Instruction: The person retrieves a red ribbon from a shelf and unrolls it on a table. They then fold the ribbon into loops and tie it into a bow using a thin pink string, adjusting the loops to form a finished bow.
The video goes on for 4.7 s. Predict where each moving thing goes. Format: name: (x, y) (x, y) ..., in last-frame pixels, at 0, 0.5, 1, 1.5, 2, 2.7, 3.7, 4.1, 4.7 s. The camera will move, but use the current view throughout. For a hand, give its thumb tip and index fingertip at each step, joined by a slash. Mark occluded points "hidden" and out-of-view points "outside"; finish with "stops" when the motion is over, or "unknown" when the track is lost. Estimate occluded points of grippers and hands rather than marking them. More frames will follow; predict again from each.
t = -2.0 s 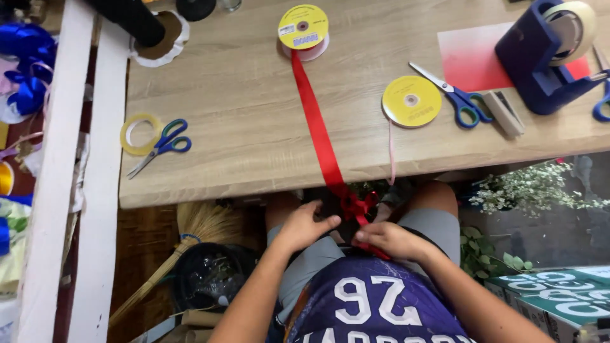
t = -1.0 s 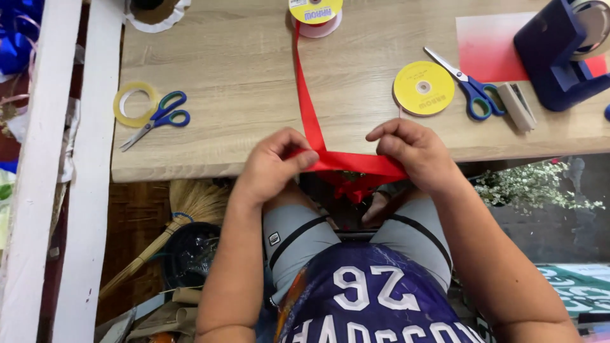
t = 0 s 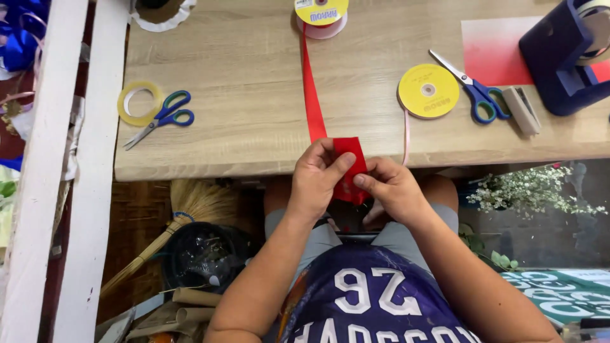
red satin ribbon: (349, 170) (354, 164) (339, 166) (331, 171) (333, 168) (335, 182) (339, 183) stops
large blue-handled scissors: (472, 86) (472, 86) (472, 86) (473, 82) (462, 82) (368, 198) (371, 199) (364, 196) (453, 109)
left hand: (353, 156)/(345, 142) (321, 146)/(319, 123) (333, 151)/(337, 148) (323, 160)/(321, 155) (328, 159)/(328, 155) (329, 173)/(330, 172) (333, 175)/(335, 174) stops
right hand: (352, 182)/(351, 176) (357, 178)/(357, 177) (398, 151)/(397, 143) (485, 100)/(498, 90) (464, 113)/(458, 116) (390, 223)/(382, 210) (393, 224)/(387, 214) (387, 223)/(382, 213) (466, 144)/(462, 134)

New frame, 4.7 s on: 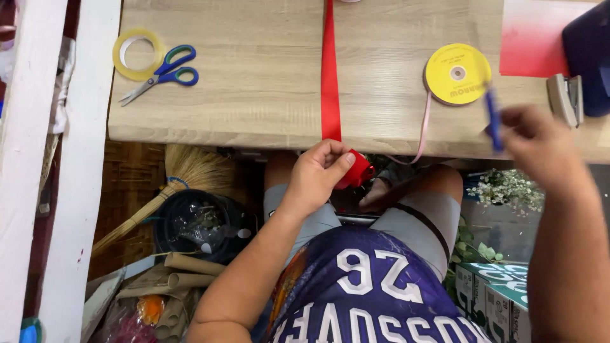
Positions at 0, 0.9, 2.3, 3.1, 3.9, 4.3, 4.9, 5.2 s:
red satin ribbon: (355, 169) (363, 150) (380, 139) (372, 140) (377, 132) (369, 133) (360, 141) (362, 142)
large blue-handled scissors: (489, 97) (530, 76) stops
left hand: (352, 157)/(350, 159) (352, 135)/(348, 123) (348, 146)/(361, 132) (365, 136)/(357, 138) (376, 141)/(367, 139) (363, 141)/(357, 139) (354, 149)/(347, 150) (359, 152)/(351, 152)
right hand: (491, 137)/(487, 126) (357, 167)/(353, 163) (395, 149)/(388, 147) (383, 127)/(379, 112) (388, 130)/(385, 127) (391, 139)/(393, 126) (374, 156)/(380, 144) (376, 151)/(381, 145)

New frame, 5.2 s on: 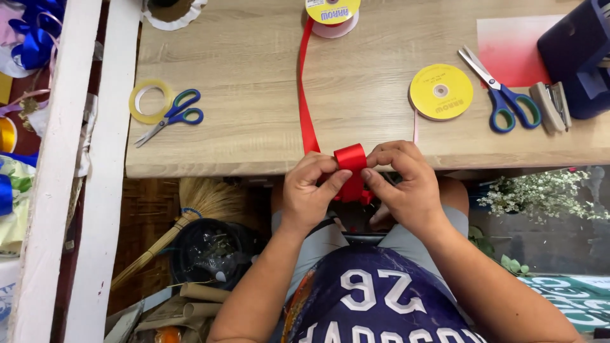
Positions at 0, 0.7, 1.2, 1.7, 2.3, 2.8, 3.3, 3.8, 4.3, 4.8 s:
red satin ribbon: (351, 163) (353, 162) (354, 163) (355, 163) (362, 165) (366, 167) stops
left hand: (349, 173)/(341, 172) (358, 170)/(347, 173) (359, 169)/(346, 177) (359, 169)/(348, 176) (370, 175)/(357, 183) (371, 176)/(360, 181) (367, 173)/(358, 172) (370, 179)/(362, 177) stops
right hand: (364, 170)/(369, 164) (366, 171)/(371, 164) (368, 169)/(373, 166) (368, 169)/(374, 169) (372, 167)/(378, 166) (374, 168)/(381, 172) (374, 170)/(384, 174) (373, 170)/(383, 175) stops

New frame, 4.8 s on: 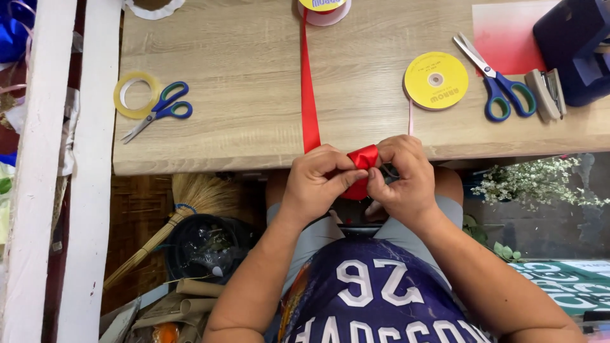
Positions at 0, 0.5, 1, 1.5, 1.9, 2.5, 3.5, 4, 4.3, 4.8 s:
red satin ribbon: (363, 160) (367, 158) (367, 158) (368, 160) (367, 160) (362, 165) (353, 144) (363, 151) (352, 144) (357, 153)
left hand: (364, 171)/(357, 173) (363, 170)/(357, 165) (366, 169)/(360, 169) (366, 172)/(360, 169) (367, 173)/(360, 170) (364, 173)/(357, 172) (355, 152)/(346, 157) (369, 161)/(365, 157) (358, 153)/(352, 151) (357, 160)/(350, 159)
right hand: (367, 162)/(375, 167) (372, 162)/(380, 166) (369, 163)/(379, 168) (370, 166)/(378, 168) (370, 167)/(378, 170) (369, 171)/(377, 171) (369, 181)/(363, 148) (360, 161)/(368, 160) (361, 162)/(368, 151) (374, 171)/(363, 159)

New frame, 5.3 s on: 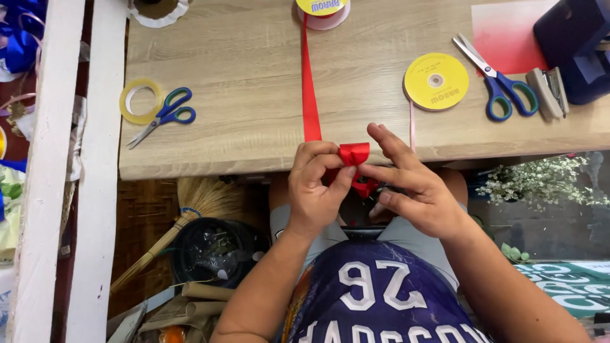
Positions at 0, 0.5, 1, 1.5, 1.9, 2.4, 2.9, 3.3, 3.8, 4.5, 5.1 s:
red satin ribbon: (354, 158) (354, 156) (341, 156) (365, 169) (367, 168) (367, 161) (365, 160) (368, 163) stops
left hand: (356, 165)/(346, 167) (350, 151)/(351, 152) (325, 138)/(329, 135) (362, 161)/(364, 160) (360, 160)/(363, 159) (356, 154)/(358, 156) (358, 152)/(360, 154) (361, 155)/(362, 157) (361, 158)/(362, 160) (360, 157)/(362, 159) (363, 163)/(362, 167)
right hand: (378, 194)/(362, 168) (361, 185)/(361, 158) (385, 210)/(386, 200) (373, 167)/(382, 149) (375, 161)/(379, 162) (369, 163)/(375, 157) (369, 166)/(373, 157) (362, 164)/(364, 160) (367, 164)/(369, 161) (367, 168)/(371, 165) (372, 163)/(377, 160)

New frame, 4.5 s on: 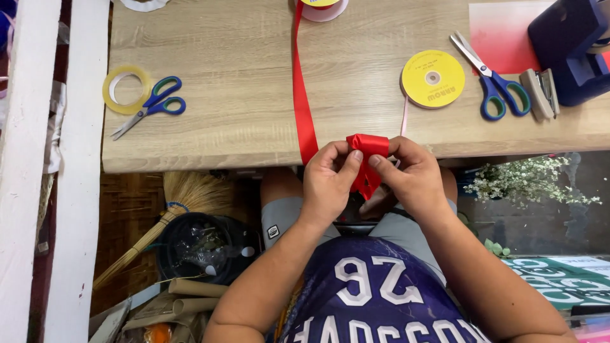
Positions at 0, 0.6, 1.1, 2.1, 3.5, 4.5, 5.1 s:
red satin ribbon: (367, 157) (367, 160) (365, 166) (368, 166) (368, 163) (360, 158) (355, 160)
left hand: (358, 152)/(359, 154) (361, 158)/(359, 163) (360, 161)/(360, 164) (361, 163)/(361, 168) (364, 163)/(362, 167) (360, 160)/(353, 163) (348, 156)/(350, 158)
right hand: (365, 163)/(369, 160) (370, 159)/(375, 155) (368, 170)/(374, 164) (373, 169)/(378, 162) (373, 168)/(380, 166) (371, 169)/(371, 165) (380, 189)/(359, 162)

